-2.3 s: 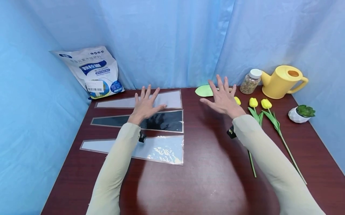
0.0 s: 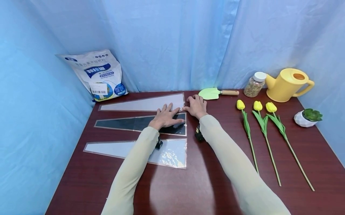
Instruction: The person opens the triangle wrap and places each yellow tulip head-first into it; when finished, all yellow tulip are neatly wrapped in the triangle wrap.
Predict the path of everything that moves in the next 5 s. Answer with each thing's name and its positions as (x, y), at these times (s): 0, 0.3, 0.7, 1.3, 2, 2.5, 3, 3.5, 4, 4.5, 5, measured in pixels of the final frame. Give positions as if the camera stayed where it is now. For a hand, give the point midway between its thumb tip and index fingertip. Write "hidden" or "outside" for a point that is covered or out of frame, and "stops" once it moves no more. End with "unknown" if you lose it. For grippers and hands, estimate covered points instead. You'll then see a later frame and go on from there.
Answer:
right hand: (188, 104) (187, 105) (186, 106) (185, 98) (187, 94) (185, 93) (185, 95) (184, 98) (187, 101) (190, 104) (194, 98)

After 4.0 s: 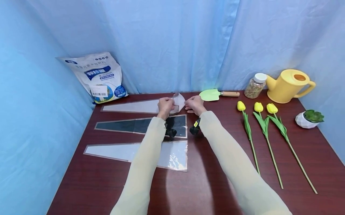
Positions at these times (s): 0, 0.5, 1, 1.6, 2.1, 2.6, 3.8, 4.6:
yellow tulip: (250, 138) (250, 138) (250, 138) (250, 138) (250, 138) (250, 138) (252, 135) (254, 112)
right hand: (187, 102) (190, 105) (194, 99) (224, 94) (250, 104) (252, 124) (249, 134) (249, 110)

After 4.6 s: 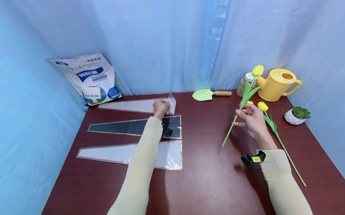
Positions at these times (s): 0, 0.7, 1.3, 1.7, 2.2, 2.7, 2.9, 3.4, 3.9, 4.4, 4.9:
yellow tulip: (241, 107) (237, 95) (230, 91) (226, 89) (218, 88) (214, 86) (214, 87) (209, 88) (207, 89) (198, 92) (198, 92)
left hand: (172, 104) (173, 105) (173, 105) (173, 105) (172, 105) (173, 105) (173, 103) (179, 97) stops
right hand: (240, 108) (233, 97) (224, 93) (217, 91) (209, 89) (204, 88) (204, 89) (201, 90) (206, 89) (200, 89) (208, 87)

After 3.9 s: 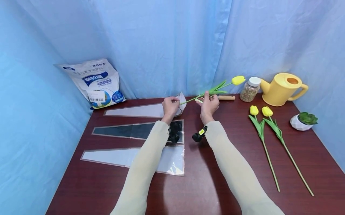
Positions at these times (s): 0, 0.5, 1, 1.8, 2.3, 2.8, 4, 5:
pale lilac triangle wrap: (153, 110) (153, 110) (153, 110) (153, 110) (153, 111) (153, 111) (158, 107) (163, 106)
yellow tulip: (206, 94) (198, 96) (197, 97) (191, 98) (187, 99) (187, 99) (184, 101) (182, 102)
left hand: (182, 102) (183, 101) (182, 100) (185, 99) (185, 97) (185, 97) (189, 95) (182, 96)
right hand: (209, 93) (203, 93) (210, 91) (204, 92) (199, 94) (199, 93) (202, 95) (201, 97)

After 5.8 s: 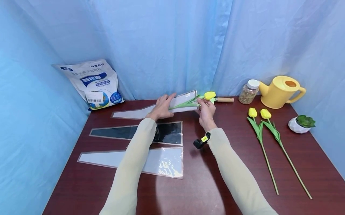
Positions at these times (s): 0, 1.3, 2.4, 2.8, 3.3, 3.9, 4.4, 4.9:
pale lilac triangle wrap: (162, 107) (163, 108) (160, 108) (158, 108) (154, 109) (150, 110) stops
yellow tulip: (182, 105) (176, 108) (161, 110) (156, 111) (151, 112) (147, 112) stops
left hand: (178, 104) (179, 104) (178, 104) (176, 104) (172, 105) (169, 108) (168, 108) (165, 103)
right hand: (202, 99) (208, 99) (199, 100) (194, 102) (191, 109) (187, 111) (187, 111) (191, 109)

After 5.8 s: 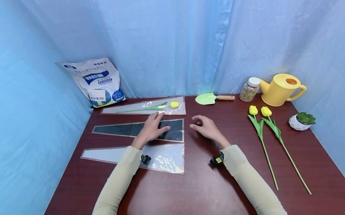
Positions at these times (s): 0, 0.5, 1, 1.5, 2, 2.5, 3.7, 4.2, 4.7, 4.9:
black triangle wrap: (140, 130) (140, 130) (140, 130) (140, 130) (147, 130) (146, 131) (147, 129) stops
right hand: (194, 121) (190, 129) (186, 130) (186, 128) (184, 134) (184, 122) (187, 114) (185, 114) (183, 115) (181, 115)

